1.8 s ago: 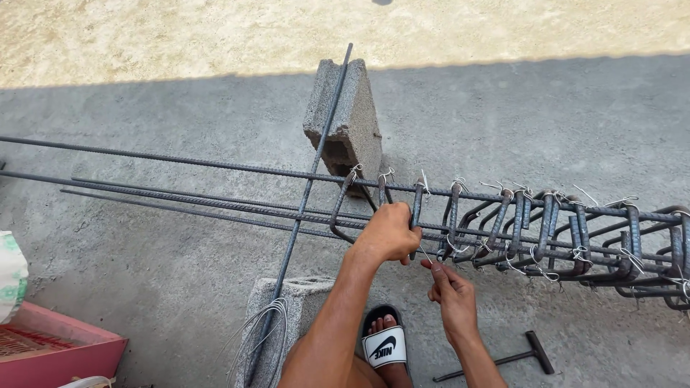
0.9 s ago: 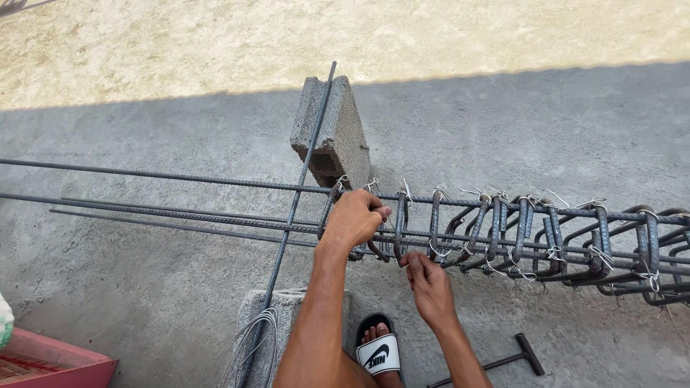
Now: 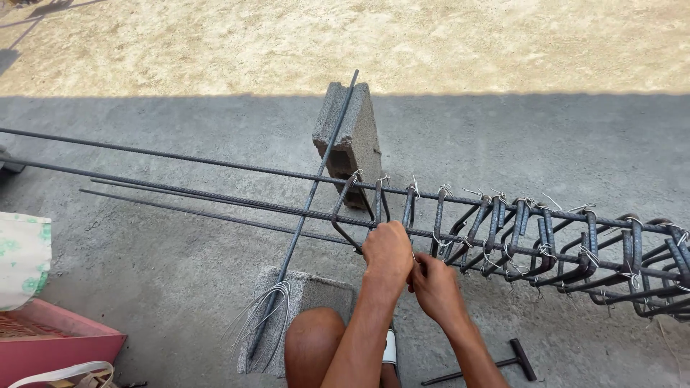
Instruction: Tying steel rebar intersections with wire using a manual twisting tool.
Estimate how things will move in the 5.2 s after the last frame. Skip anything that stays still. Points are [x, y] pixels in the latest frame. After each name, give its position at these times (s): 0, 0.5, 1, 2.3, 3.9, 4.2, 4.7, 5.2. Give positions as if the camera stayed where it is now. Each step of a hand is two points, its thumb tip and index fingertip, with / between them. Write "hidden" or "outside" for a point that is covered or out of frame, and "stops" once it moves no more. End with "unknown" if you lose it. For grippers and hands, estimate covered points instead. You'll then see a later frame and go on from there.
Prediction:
T-handled wire twisting hook: [496, 364] [496, 364] [496, 364] [496, 364] [477, 327] [470, 315] [466, 314] [466, 310]
short piece of tie wire: [414, 257] [407, 250] [406, 244] [428, 237] [404, 238] stops
left hand: [400, 242]/[397, 244] [395, 225]/[401, 246] [403, 235]/[408, 258] [407, 218]/[397, 242] [399, 238]/[406, 257] [402, 237]/[410, 261] [399, 236]/[410, 255] [399, 235]/[409, 260]
right hand: [411, 260]/[405, 269] [417, 254]/[408, 265] [415, 246]/[416, 263] [452, 229]/[456, 269] [515, 378]/[503, 359] [516, 366]/[500, 342] [510, 364]/[493, 342] [503, 365]/[493, 356]

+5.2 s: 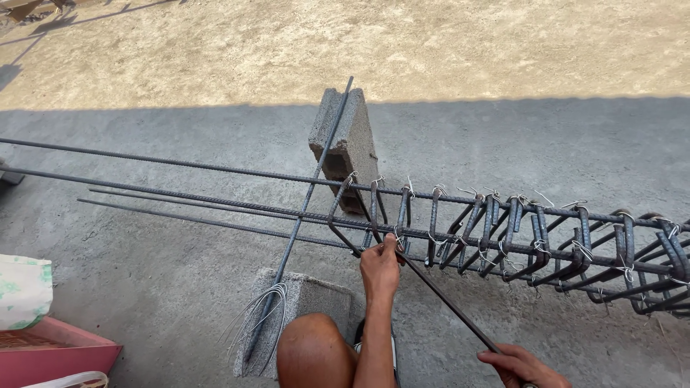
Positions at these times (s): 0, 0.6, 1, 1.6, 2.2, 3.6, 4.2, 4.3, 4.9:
T-handled wire twisting hook: [456, 311] [473, 308] [465, 273] [442, 285] [492, 285] [458, 291] [425, 259] [457, 268] [463, 282]
short piece of tie wire: [397, 237] [402, 233] [404, 231] [413, 230] [409, 228] [403, 227] [395, 226] [402, 226] [405, 231]
left hand: [390, 236]/[399, 261] [395, 233]/[409, 258] [395, 242]/[414, 244] [409, 242]/[416, 237] [406, 241]/[416, 235] [401, 243]/[410, 242] [417, 225]/[422, 245] [426, 225]/[436, 235] [400, 257]/[396, 239]
right hand: [493, 366]/[483, 357] [514, 364]/[503, 350] [512, 318]/[516, 319] [468, 327]/[445, 307] [573, 340]/[572, 298] [510, 379]/[486, 310] [463, 275]/[480, 200] [508, 276]/[475, 289] [484, 322]/[466, 290]

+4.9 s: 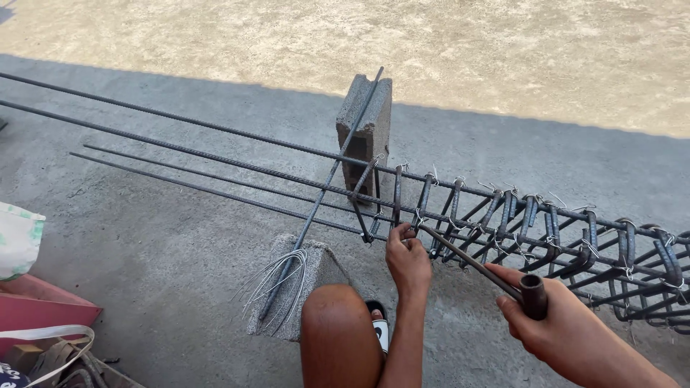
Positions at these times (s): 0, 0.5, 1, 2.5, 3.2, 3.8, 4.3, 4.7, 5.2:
T-handled wire twisting hook: [480, 267] [439, 287] [449, 292] [456, 302] [487, 263] [517, 215] [525, 247] [536, 224] [517, 211]
left hand: [413, 243]/[409, 227] [412, 239]/[417, 231] [413, 237]/[417, 227] [281, 278]/[280, 273] [278, 281]/[278, 275] [277, 280]/[277, 275] [291, 237]/[294, 229] [487, 229]/[468, 233] [494, 223]/[487, 229]
right hand: [500, 303]/[482, 276] [456, 368]/[450, 311] [470, 365]/[468, 306] [464, 357]/[472, 318] [507, 296]/[503, 276] [585, 187]/[582, 205] [577, 227]/[569, 236] [550, 283]/[538, 281] [511, 252]/[509, 261]

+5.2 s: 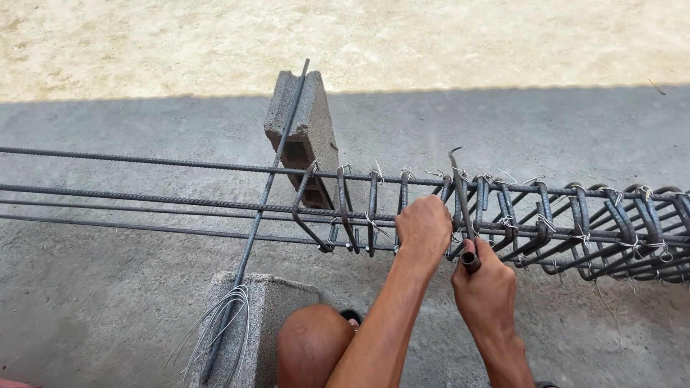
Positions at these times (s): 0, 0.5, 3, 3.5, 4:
T-handled wire twisting hook: [464, 205] [465, 203] [433, 361] stops
short piece of tie wire: hidden hidden hidden [228, 317] [234, 266]
left hand: [446, 217]/[441, 224] [389, 168]/[383, 173] [230, 311]/[236, 306] [219, 305]/[222, 307] [209, 267]/[210, 257]
right hand: [465, 248]/[465, 256] [472, 242]/[471, 239] unknown

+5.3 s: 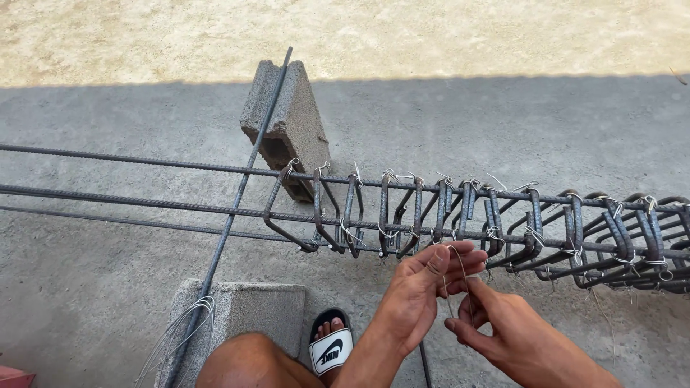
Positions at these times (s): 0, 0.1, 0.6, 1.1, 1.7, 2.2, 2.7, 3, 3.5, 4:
short piece of tie wire: [453, 269] [452, 273] [448, 272] [451, 283] [464, 287] [452, 286] [444, 293] [429, 290] [396, 294] [382, 286]
left hand: [445, 250]/[472, 248] [440, 250]/[467, 253] [424, 247]/[465, 249] [431, 247]/[450, 267] [438, 248]/[465, 275] [432, 249]/[449, 274] [411, 238]/[434, 253] [401, 229]/[417, 246] [370, 241]/[381, 254] [351, 271]/[359, 269]
right hand: [452, 325]/[460, 316] [459, 320]/[455, 313] [463, 318]/[448, 304] [465, 324]/[451, 295] [483, 330]/[467, 308] [480, 329]/[463, 306] [461, 323]/[444, 330] [441, 310]/[425, 320] [407, 315]/[396, 332] [395, 311]/[387, 320]

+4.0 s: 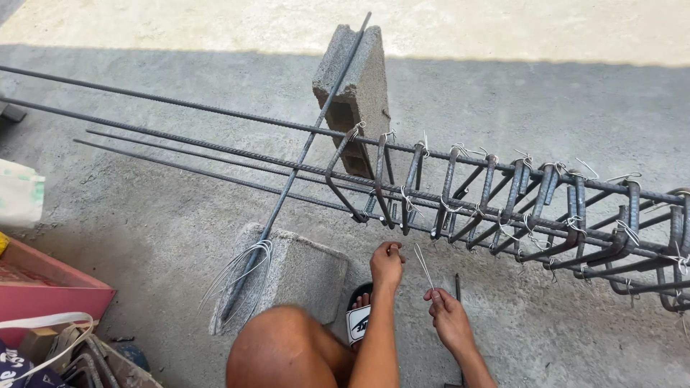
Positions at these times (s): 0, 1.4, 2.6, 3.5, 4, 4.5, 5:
short piece of tie wire: [424, 266] [409, 242] hidden [403, 242] [400, 240] [398, 242] [395, 244]
left hand: [393, 248]/[401, 247] [394, 217]/[392, 201] [385, 213]/[393, 218] [384, 229]/[388, 236] [384, 218]/[393, 230] [391, 222]/[392, 217] [390, 226]/[381, 221]
right hand: [435, 293]/[425, 301] [413, 246]/[407, 250] [408, 247]/[398, 250] [410, 248]/[401, 259] [408, 240]/[400, 254] [404, 242]/[399, 246] [401, 245]/[394, 247]

